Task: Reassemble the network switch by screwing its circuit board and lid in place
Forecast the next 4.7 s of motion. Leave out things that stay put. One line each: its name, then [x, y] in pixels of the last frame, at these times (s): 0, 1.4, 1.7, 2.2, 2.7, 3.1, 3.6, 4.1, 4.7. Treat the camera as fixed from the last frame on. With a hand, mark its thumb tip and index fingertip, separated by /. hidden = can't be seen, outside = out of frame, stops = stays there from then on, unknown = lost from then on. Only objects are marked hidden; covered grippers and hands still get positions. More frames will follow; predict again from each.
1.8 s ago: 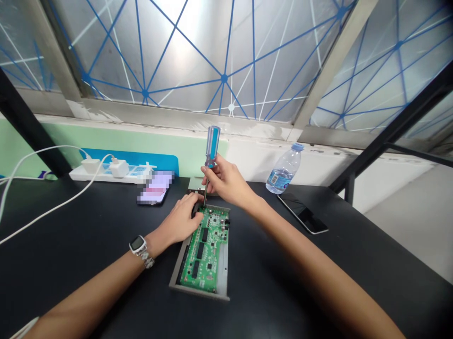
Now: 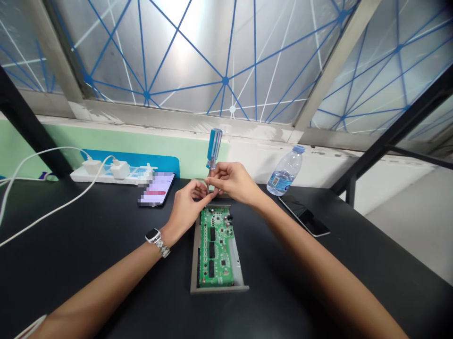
left hand: [215, 193]/[207, 194] [212, 195]/[207, 198] [209, 195]/[213, 197] [212, 195]/[209, 195] [211, 195]/[214, 193] [210, 196]/[214, 194] [210, 201]/[214, 195] [207, 197]/[212, 199] [207, 198]/[212, 199]
right hand: [205, 181]/[211, 181] [202, 181]/[210, 181] [202, 182]/[201, 176] [205, 182]/[207, 185] [204, 175]/[207, 171] [210, 170]/[208, 167] [207, 168]/[219, 169] [204, 169]/[217, 171] [209, 172]/[211, 174]

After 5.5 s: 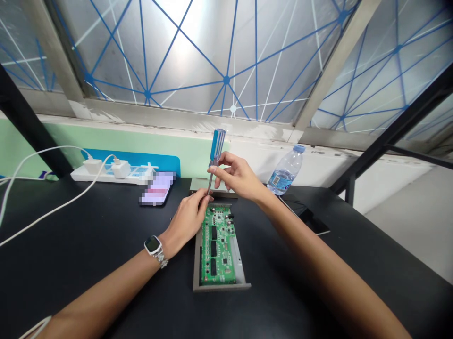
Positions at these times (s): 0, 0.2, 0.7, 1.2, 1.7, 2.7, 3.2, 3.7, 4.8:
blue-handled screwdriver: [213, 167] [211, 167] [208, 169] [207, 171] [252, 178] [259, 192] [263, 191] [265, 191] [251, 164]
left hand: [209, 197]/[215, 197] [208, 195]/[213, 195] [192, 200]/[190, 204] [195, 202]/[193, 205] [205, 214]/[205, 208] [209, 215]/[207, 217] [211, 215]/[208, 217] [212, 216]/[209, 217] [222, 207]/[224, 202]
right hand: [211, 169]/[216, 168] [209, 168]/[214, 168] [205, 168]/[207, 166] [206, 170]/[211, 167] [258, 171]/[262, 170] [258, 185]/[269, 181] [259, 185]/[271, 182] [257, 189]/[270, 185] [243, 163]/[247, 154]

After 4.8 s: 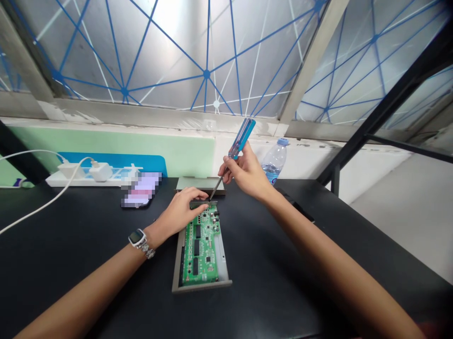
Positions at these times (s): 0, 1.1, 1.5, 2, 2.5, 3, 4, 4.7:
blue-handled screwdriver: [231, 159] [222, 164] [221, 165] [217, 164] stops
left hand: [206, 205]/[209, 199] [203, 204]/[207, 206] [204, 203]/[207, 207] [219, 193]/[213, 195] [215, 192]/[220, 197] [219, 193]/[219, 190] [220, 193]/[220, 187] [214, 190]/[218, 192]
right hand: [222, 159]/[227, 149] [215, 167]/[218, 159] [214, 168]/[220, 163] [211, 169]/[217, 164] [206, 177]/[211, 176] [211, 178]/[212, 179] [211, 174]/[214, 177] [209, 174]/[208, 164]

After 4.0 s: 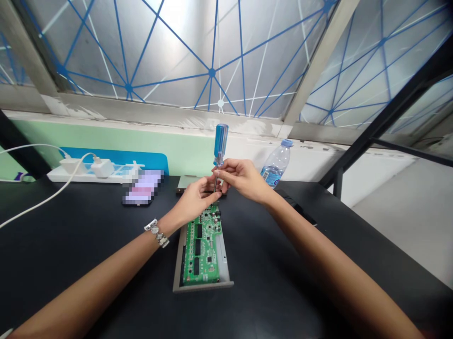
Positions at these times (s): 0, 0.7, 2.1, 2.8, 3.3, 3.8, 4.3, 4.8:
right hand: [214, 173]/[218, 177] [213, 173]/[211, 163] [214, 171]/[219, 173] [219, 167]/[225, 164] [217, 164]/[232, 167] [217, 168]/[226, 163] stops

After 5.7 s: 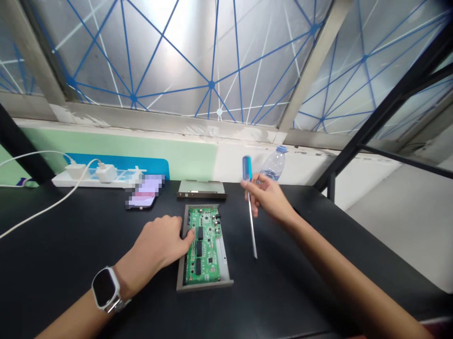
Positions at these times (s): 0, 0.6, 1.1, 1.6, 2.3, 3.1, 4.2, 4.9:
blue-handled screwdriver: [250, 201] [253, 238] [230, 200] stops
switch chassis with green circuit board: [205, 245] [203, 244] [205, 241] [204, 228] [198, 221] [205, 221] [210, 206] [196, 211]
gray metal switch lid: [201, 189] [201, 189] [199, 190] [230, 161] [222, 187] [213, 217] [207, 203] [196, 222]
left hand: [191, 229]/[176, 239] [189, 226]/[181, 228] [190, 221]/[185, 225] [190, 212]/[177, 188] [193, 202]/[183, 183] [199, 205]/[186, 185] [157, 217]/[158, 221] [193, 214]/[192, 219]
right hand: [241, 182]/[252, 185] [236, 221]/[240, 216] [210, 197]/[210, 194] [236, 175]/[240, 173] unknown

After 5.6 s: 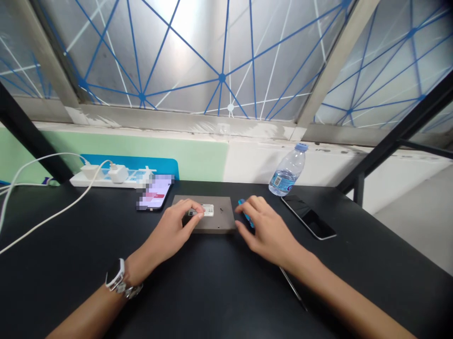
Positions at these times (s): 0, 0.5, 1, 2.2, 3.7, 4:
blue-handled screwdriver: [262, 237] [264, 237] [281, 208] [290, 190] [232, 185] [232, 182]
left hand: [201, 213]/[203, 218] [205, 214]/[205, 219] [206, 206]/[209, 212] [216, 212]/[217, 215] [229, 216]/[222, 215] [226, 215]/[231, 217]
right hand: [240, 224]/[236, 215] [257, 228]/[264, 232] [264, 206]/[264, 209] [264, 197]/[257, 196] [215, 197]/[232, 206] [218, 203]/[219, 198]

